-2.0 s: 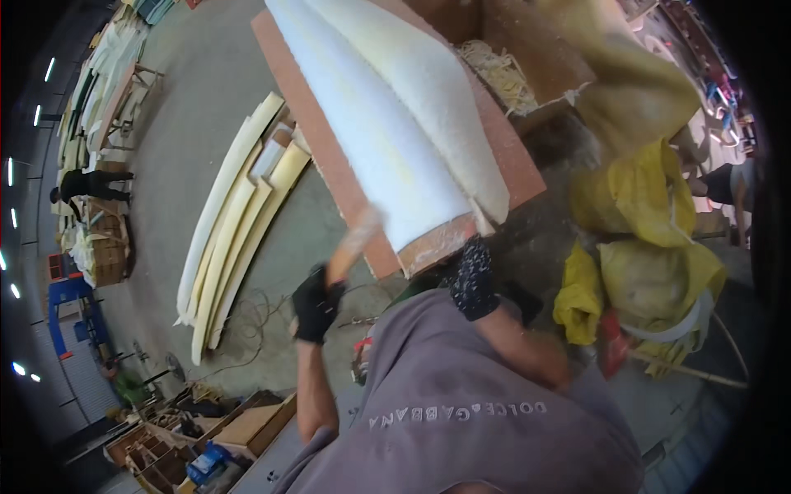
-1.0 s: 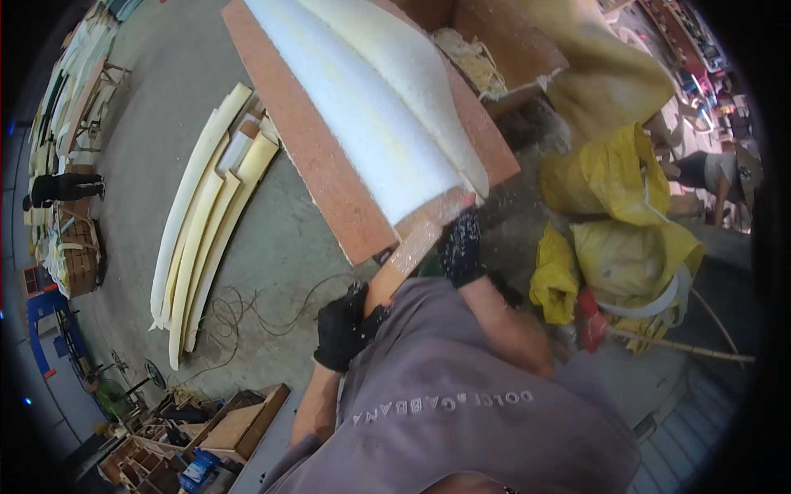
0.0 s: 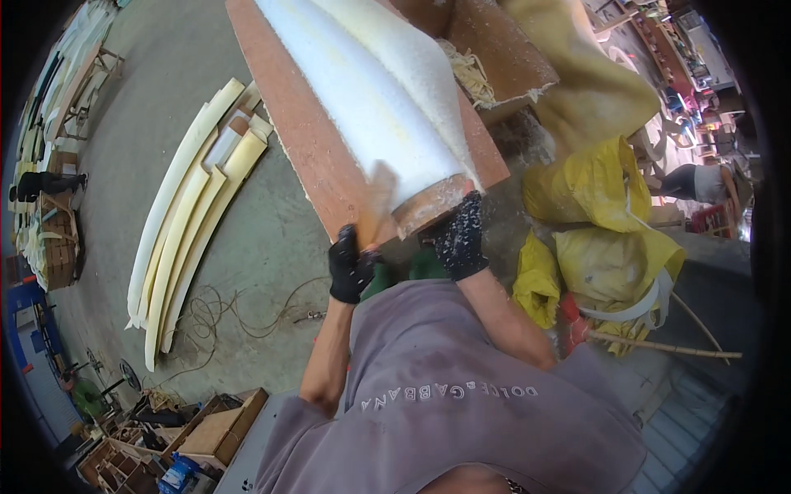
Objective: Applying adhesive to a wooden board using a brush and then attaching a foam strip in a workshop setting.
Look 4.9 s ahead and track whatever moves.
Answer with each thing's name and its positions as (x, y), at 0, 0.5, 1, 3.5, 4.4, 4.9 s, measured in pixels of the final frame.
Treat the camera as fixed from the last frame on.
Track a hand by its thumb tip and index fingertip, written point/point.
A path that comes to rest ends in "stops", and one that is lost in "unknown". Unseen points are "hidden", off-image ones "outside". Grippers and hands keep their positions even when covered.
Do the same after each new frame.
wooden-handled brush: (372, 210) (262, 176) (329, 157) (252, 158) (286, 169) (332, 227)
long foam-covered wooden board: (368, 86) (363, 63) (416, 35) (379, 48) (348, 79) (331, 68)
left hand: (366, 250)/(358, 249) (276, 203)/(267, 200) (313, 181)/(298, 158) (258, 188)/(257, 184) (300, 202)/(286, 192) (343, 249)/(331, 239)
right hand: (471, 188)/(440, 181) (419, 194)/(405, 212) (434, 188)/(412, 221) (400, 229)/(394, 216) (437, 195)/(423, 187) (449, 172)/(418, 169)

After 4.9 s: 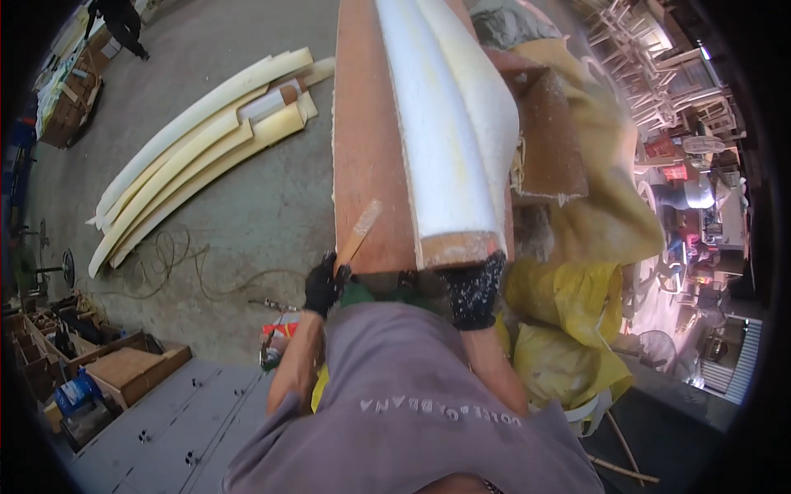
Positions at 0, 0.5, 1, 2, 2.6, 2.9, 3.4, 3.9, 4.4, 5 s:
wooden-handled brush: (355, 240) (349, 161) (343, 104) (380, 115) (428, 233) (356, 221) (382, 135) (394, 117) (383, 84) (342, 160)
long foam-covered wooden board: (442, 105) (439, 92) (436, 92) (441, 93) (447, 91) (436, 93) (445, 91) (442, 93) (445, 88) (432, 87)
left hand: (357, 265)/(347, 250) (359, 185)/(350, 184) (352, 143)/(341, 130) (365, 138)/(354, 127) (383, 231)/(374, 224) (370, 250)/(361, 235) (370, 159)/(362, 146) (380, 134)/(370, 120) (373, 99)/(365, 104) (360, 184)/(351, 182)
right hand: (497, 246)/(469, 230) (496, 251)/(468, 233) (489, 251)/(463, 237) (493, 259)/(471, 244) (500, 250)/(477, 236) (497, 252)/(478, 235) (482, 259)/(463, 247) (484, 257)/(468, 247) (497, 259)/(477, 246) (501, 252)/(481, 238)

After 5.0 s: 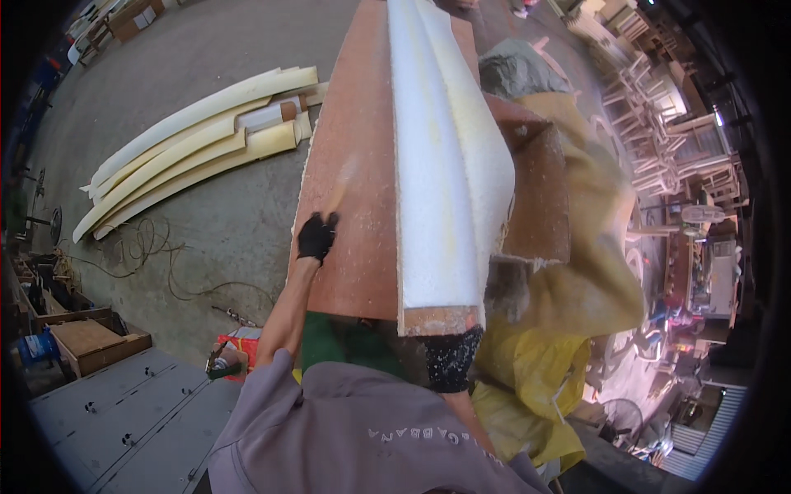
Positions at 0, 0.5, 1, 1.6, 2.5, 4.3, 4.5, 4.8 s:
wooden-handled brush: (336, 195) (381, 131) (381, 91) (400, 70) (390, 71) (395, 209) (349, 140) (356, 119)
long foam-covered wooden board: (439, 142) (442, 123) hidden hidden (454, 111) (453, 131) (447, 123) (443, 123)
left hand: (348, 224)/(340, 219) (380, 156)/(368, 153) (384, 114)/(376, 119) (393, 88)/(386, 97) (382, 93)/(372, 103) (362, 212)/(354, 207) (344, 174)/(337, 176) (346, 145)/(340, 149)
right hand: (471, 325)/(454, 305) (489, 324)/(478, 303) unknown

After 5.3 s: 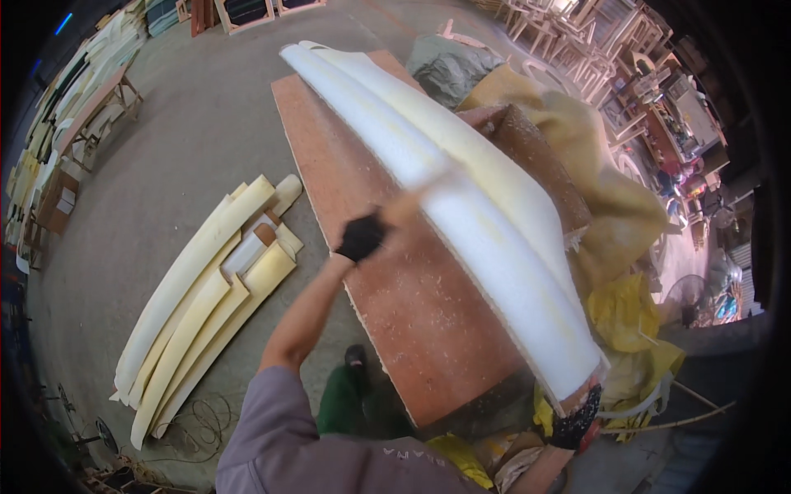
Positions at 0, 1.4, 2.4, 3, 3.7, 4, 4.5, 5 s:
wooden-handled brush: (405, 204) (335, 175) (369, 105) (338, 100) (356, 168) (309, 127) (334, 95) (342, 179)
long foam-covered wooden board: (463, 198) (456, 154) (451, 155) (425, 133) (417, 121) (407, 113) (393, 110) (399, 124)
left hand: (372, 223)/(364, 219) (339, 196)/(339, 195) (343, 129)/(333, 131) (356, 112)/(358, 118) (335, 174)/(331, 161) (314, 143)/(311, 148) (314, 111)/(310, 110) (341, 185)/(335, 190)
right hand: (589, 398)/(589, 381) (666, 409)/(660, 391) (650, 399)/(646, 375) (468, 238)/(475, 223) (478, 194)/(476, 188) (473, 194)/(472, 197) (466, 183)/(464, 189) (450, 197)/(451, 195)

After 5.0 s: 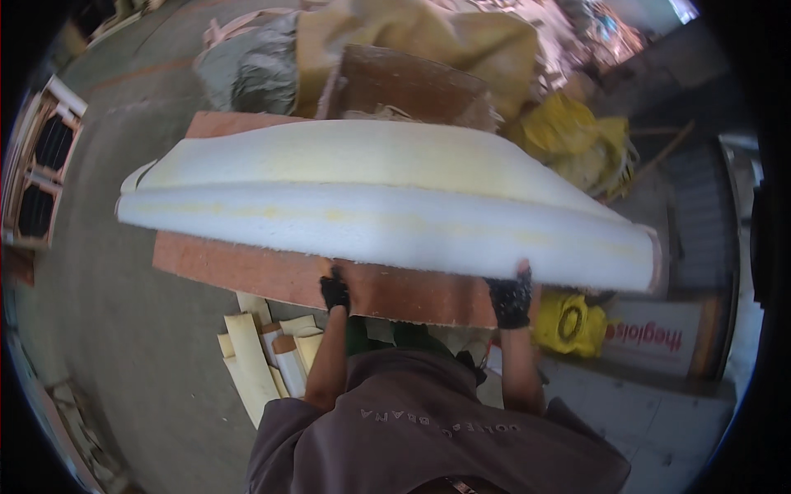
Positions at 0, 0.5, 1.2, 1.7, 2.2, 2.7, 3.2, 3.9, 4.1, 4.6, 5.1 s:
wooden-handled brush: (328, 268) (387, 287) stops
long foam-covered wooden board: (383, 207) (445, 232) (469, 222) (473, 223) (477, 224) (505, 234) (487, 238) (457, 242) (437, 238) (386, 217) (342, 212)
left hand: (335, 274)/(332, 281) (409, 258)/(384, 239) (386, 240)/(400, 226) unknown
right hand: (526, 260)/(509, 246) (488, 290)/(482, 287) (573, 291)/(577, 271) (557, 291)/(561, 271) (596, 311)/(606, 295) (598, 295)/(592, 284) (582, 290)/(576, 280) (587, 293)/(576, 282) (591, 293)/(580, 281) (592, 293)/(604, 283) (560, 284)/(582, 265)

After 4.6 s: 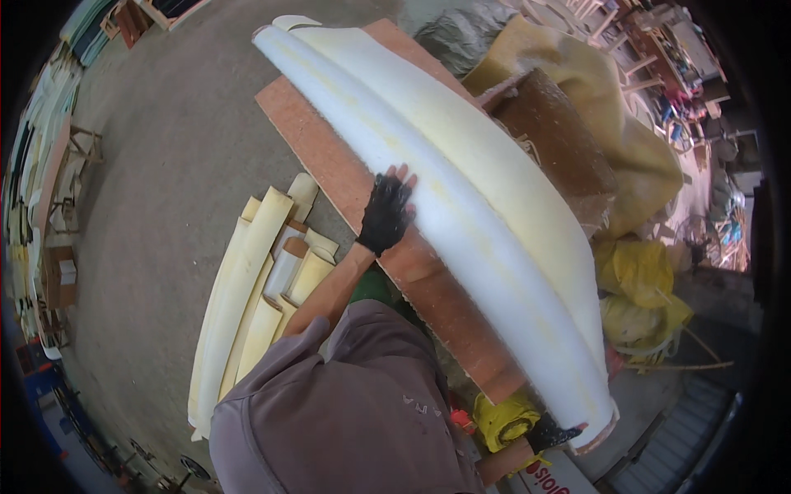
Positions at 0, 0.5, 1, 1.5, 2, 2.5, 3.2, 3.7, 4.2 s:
long foam-covered wooden board: (470, 216) (438, 183) (423, 150) (445, 195) (451, 216) (448, 209) (443, 195) (436, 188) (438, 194)
left hand: (406, 204)/(408, 178) (322, 150)/(324, 145) (347, 126)/(352, 115) (411, 225)/(416, 207) (402, 180)/(385, 159) (348, 175)/(338, 154) (333, 150)/(326, 137) (315, 143)/(307, 127) (298, 122)/(295, 111)
right hand: (573, 410)/(586, 410) (560, 378)/(587, 378) (532, 375)/(543, 352) (564, 374)/(557, 353) (548, 379)/(543, 361) (553, 382)/(549, 363) (536, 373)/(568, 389) (547, 369)/(580, 382) (548, 373)/(580, 385)

